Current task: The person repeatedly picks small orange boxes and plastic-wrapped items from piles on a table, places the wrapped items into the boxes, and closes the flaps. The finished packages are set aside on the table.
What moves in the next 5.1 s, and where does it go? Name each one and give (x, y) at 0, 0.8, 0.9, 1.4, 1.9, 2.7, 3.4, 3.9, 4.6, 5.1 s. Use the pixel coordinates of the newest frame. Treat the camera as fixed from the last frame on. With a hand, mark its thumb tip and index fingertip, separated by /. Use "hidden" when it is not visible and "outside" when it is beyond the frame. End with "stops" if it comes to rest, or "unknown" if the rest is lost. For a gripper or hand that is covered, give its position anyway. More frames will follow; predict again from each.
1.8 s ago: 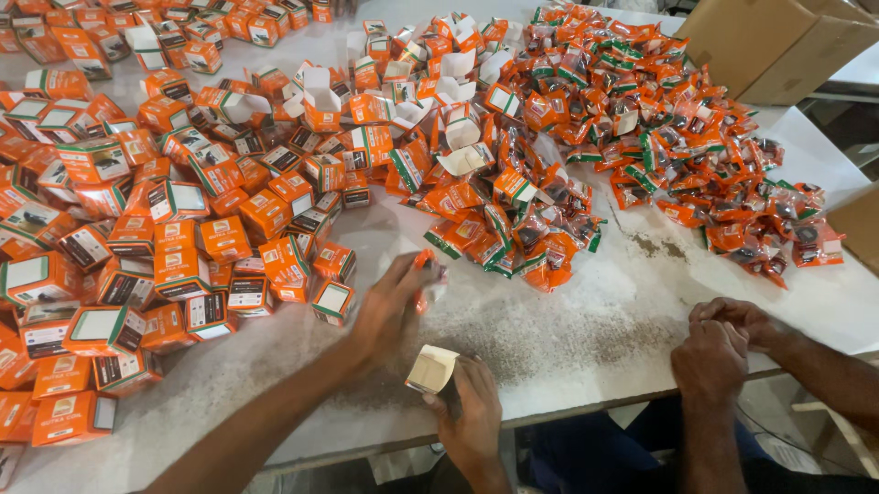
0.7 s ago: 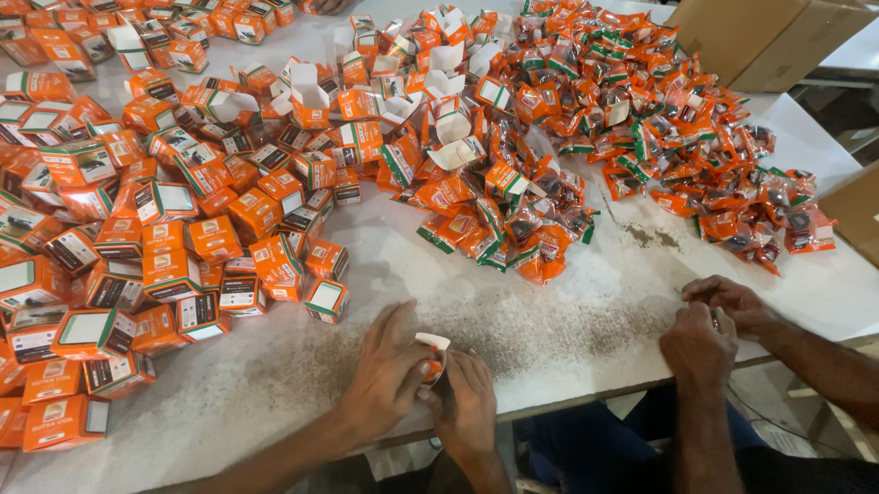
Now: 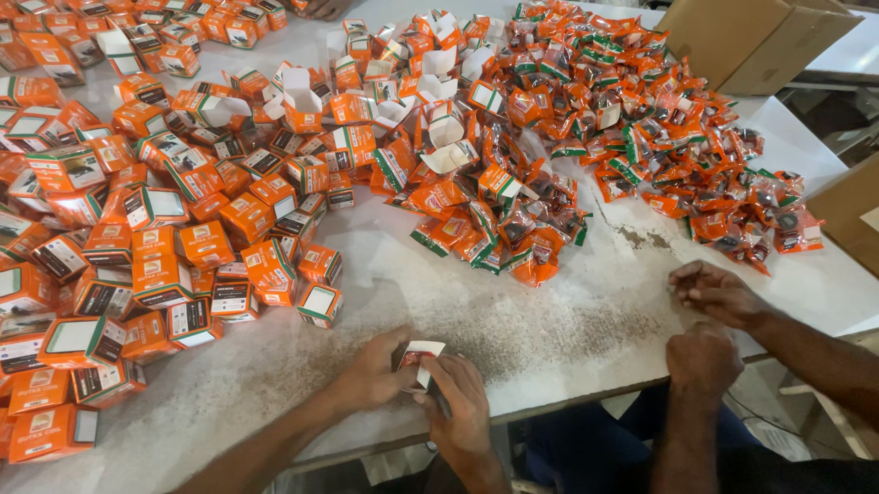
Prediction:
small orange carton: (422, 368) (425, 375) (427, 374) (428, 379) (232, 167) stops
small orange carton: (352, 145) (352, 145) (352, 145) (352, 145) (352, 145) (382, 254) (447, 370) (432, 373) (437, 358) (436, 363)
orange plastic packet: (441, 233) (441, 233) (441, 233) (441, 233) (441, 233) (441, 233) (441, 233) (452, 239) (432, 370) (429, 365)
left hand: (416, 369)/(421, 353) (415, 399)/(422, 377) (415, 394)/(421, 377) (408, 404)/(420, 385) (338, 182)/(338, 146) (380, 231)/(381, 194) (454, 312)/(455, 310) (439, 262)/(442, 212) (410, 402)/(425, 379) (424, 374)/(422, 366)
right hand: (418, 397)/(426, 360) (415, 392)/(451, 363) (414, 392)/(449, 365) (415, 394)/(450, 359) (401, 407)/(500, 356) (428, 387)/(476, 336) (429, 378)/(459, 340) (416, 388)/(446, 352) (429, 391)/(446, 354) (414, 393)/(450, 354)

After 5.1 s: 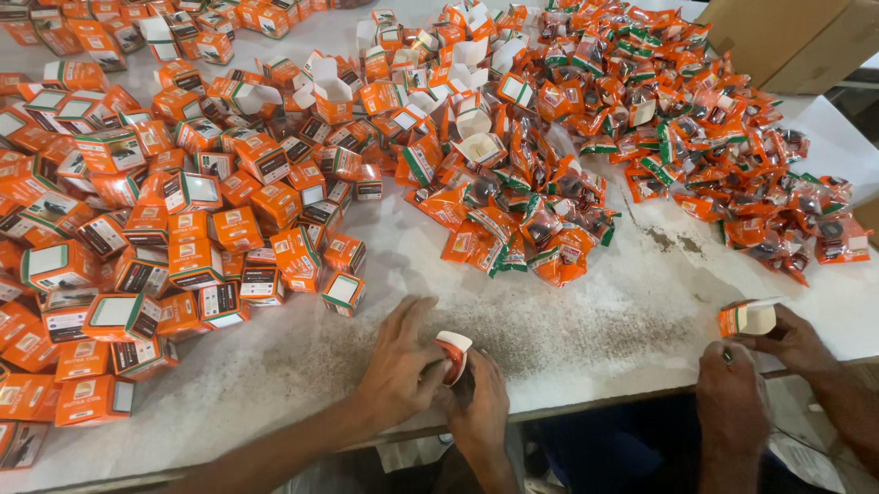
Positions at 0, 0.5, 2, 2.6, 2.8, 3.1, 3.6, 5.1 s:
small orange carton: (455, 358) (448, 360) (451, 376) (349, 271) (243, 180) (230, 180) stops
small orange carton: (481, 150) (481, 150) (481, 150) (481, 150) (481, 150) (481, 142) (465, 367) (455, 359)
orange plastic packet: (442, 206) (442, 206) (442, 206) (442, 206) (442, 206) (442, 206) (442, 206) (456, 350)
left hand: (444, 369)/(441, 361) (437, 360)/(438, 352) (434, 392)/(440, 380) (352, 296)/(366, 271) (393, 216)/(405, 193) (486, 171)/(490, 142) (454, 353)/(472, 354) (424, 392)/(444, 374)
right hand: (432, 387)/(469, 350) (432, 387)/(475, 349) (434, 389)/(471, 370) (433, 389)/(480, 344) (437, 380)/(482, 339) (668, 364)/(671, 347) (525, 385)/(532, 354) (449, 385)/(460, 349)

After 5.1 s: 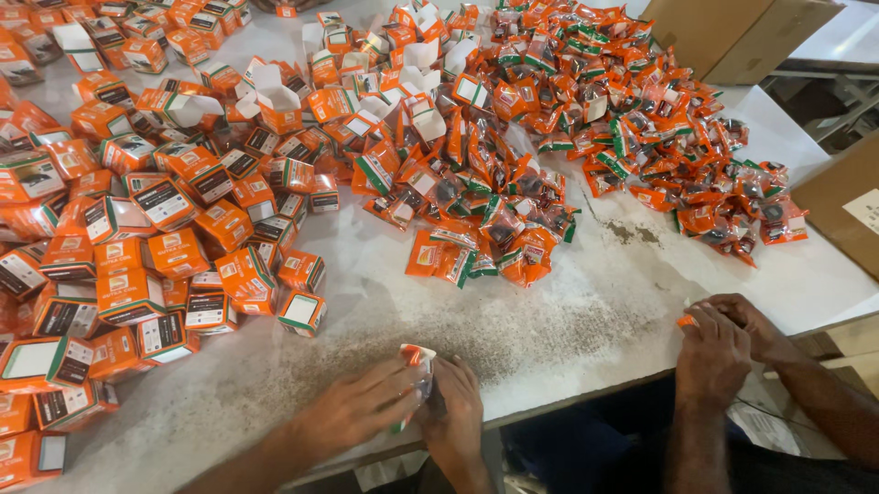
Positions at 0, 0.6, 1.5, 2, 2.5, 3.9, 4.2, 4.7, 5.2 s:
small orange carton: (424, 372) (422, 368) (415, 372) (417, 383) (418, 383) (129, 143) stops
small orange carton: (279, 106) (279, 106) (279, 106) (279, 106) (279, 106) (352, 109) (448, 364) (422, 377) (433, 385)
orange plastic packet: (394, 209) (394, 209) (394, 209) (394, 209) (394, 209) (394, 209) (394, 209) (402, 202) (422, 375)
left hand: (394, 410)/(413, 390) (425, 378)/(422, 360) (413, 364)/(416, 358) (411, 407)/(421, 376) (393, 418)/(402, 399) (347, 166)/(350, 151) (422, 369)/(439, 349) (420, 219)/(419, 190) (415, 402)/(420, 376)
right hand: (420, 399)/(429, 361) (409, 399)/(433, 360) (409, 402)/(419, 369) (409, 399)/(444, 370) (407, 403)/(436, 364) (405, 391)/(446, 346) (425, 383)/(451, 347) (409, 402)/(436, 362) (418, 398)/(425, 367)

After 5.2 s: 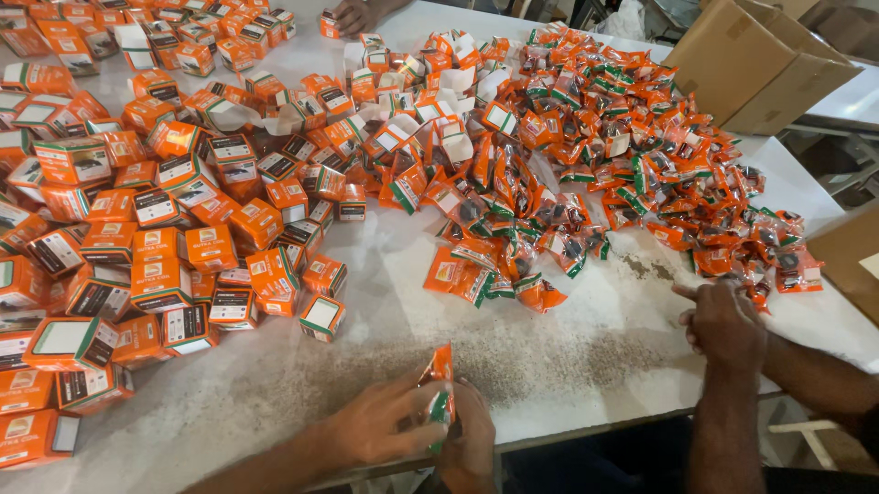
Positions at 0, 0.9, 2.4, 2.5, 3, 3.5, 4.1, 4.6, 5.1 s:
small orange carton: (446, 405) (436, 392) (423, 410) (424, 406) (427, 405) (247, 149) (254, 188) stops
small orange carton: (345, 133) (345, 133) (345, 133) (345, 133) (345, 133) (345, 133) (460, 167) (444, 389) (443, 394)
orange plastic packet: (457, 276) (457, 276) (457, 276) (457, 276) (457, 276) (457, 276) (457, 276) (465, 280) (409, 340)
left hand: (429, 421)/(437, 395) (429, 405)/(431, 391) (416, 432)/(429, 405) (415, 429)/(430, 406) (405, 435)/(421, 417) (278, 185)/(275, 163) (407, 226)/(407, 198) (449, 306)/(471, 279) (404, 363)/(411, 328)
right hand: (428, 418)/(438, 386) (417, 421)/(440, 386) (417, 422)/(454, 398) (415, 423)/(452, 402) (412, 426)/(453, 400) (412, 415)/(456, 379) (424, 415)/(474, 367) (427, 415)/(465, 376) (418, 421)/(448, 381)

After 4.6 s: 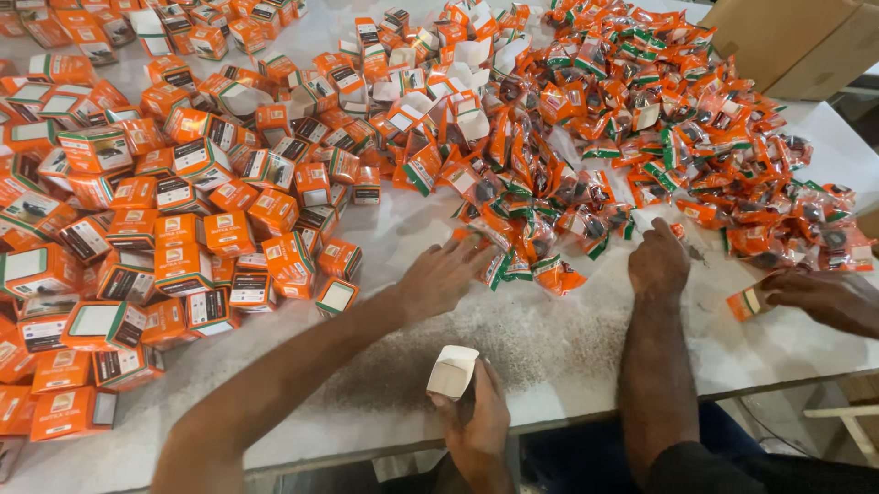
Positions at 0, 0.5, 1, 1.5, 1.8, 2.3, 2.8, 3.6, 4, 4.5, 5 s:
small orange carton: (452, 375) (446, 375) (454, 370) (452, 369) (449, 368) (446, 378) (445, 376) (446, 393) (449, 389) (412, 324) hidden
orange plastic packet: (482, 261) (424, 322) (451, 389) (446, 375) (439, 375) (437, 369) (438, 378) hidden hidden hidden hidden
left hand: (466, 288)/(488, 259) (420, 345)/(425, 310) (434, 406)/(452, 368) (446, 382)/(447, 367) (448, 376)/(441, 342) (447, 377)/(439, 365) (430, 368)/(448, 365) (436, 412)/(450, 385) (432, 411)/(443, 394) (390, 352)/(419, 328) (394, 130)/(411, 100)
right hand: (443, 395)/(481, 357) (435, 401)/(465, 362) (443, 401)/(463, 362) (441, 400)/(466, 362) (431, 400)/(459, 364) (431, 397)/(474, 365) (437, 404)/(450, 372) (434, 403)/(471, 385) (433, 403)/(469, 390) (430, 401)/(473, 364) (427, 393)/(470, 356)

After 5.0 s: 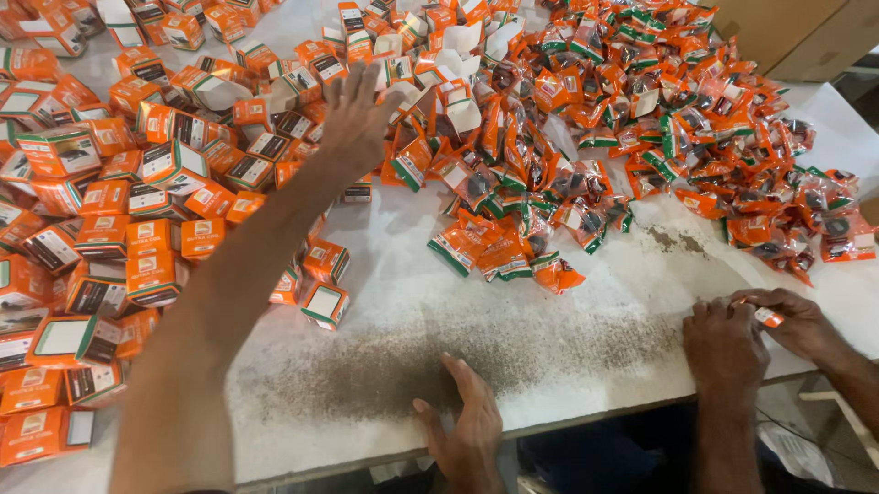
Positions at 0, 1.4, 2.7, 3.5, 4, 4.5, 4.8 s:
small orange carton: (391, 107) (448, 376) (445, 364) (428, 373) (428, 389) stops
orange plastic packet: (457, 247) (429, 296) (434, 384) (418, 379) hidden hidden hidden
left hand: (380, 124)/(397, 91) (423, 315)/(431, 283) (430, 380)/(438, 358) (422, 368)/(428, 366) (418, 418)/(432, 389) (415, 411)/(427, 395) (402, 420)/(427, 410)
right hand: (420, 401)/(464, 362) (441, 401)/(478, 373) (430, 400)/(453, 363) (433, 399)/(440, 367) (439, 402)/(453, 374) (433, 404)/(464, 375) (429, 404)/(462, 375)

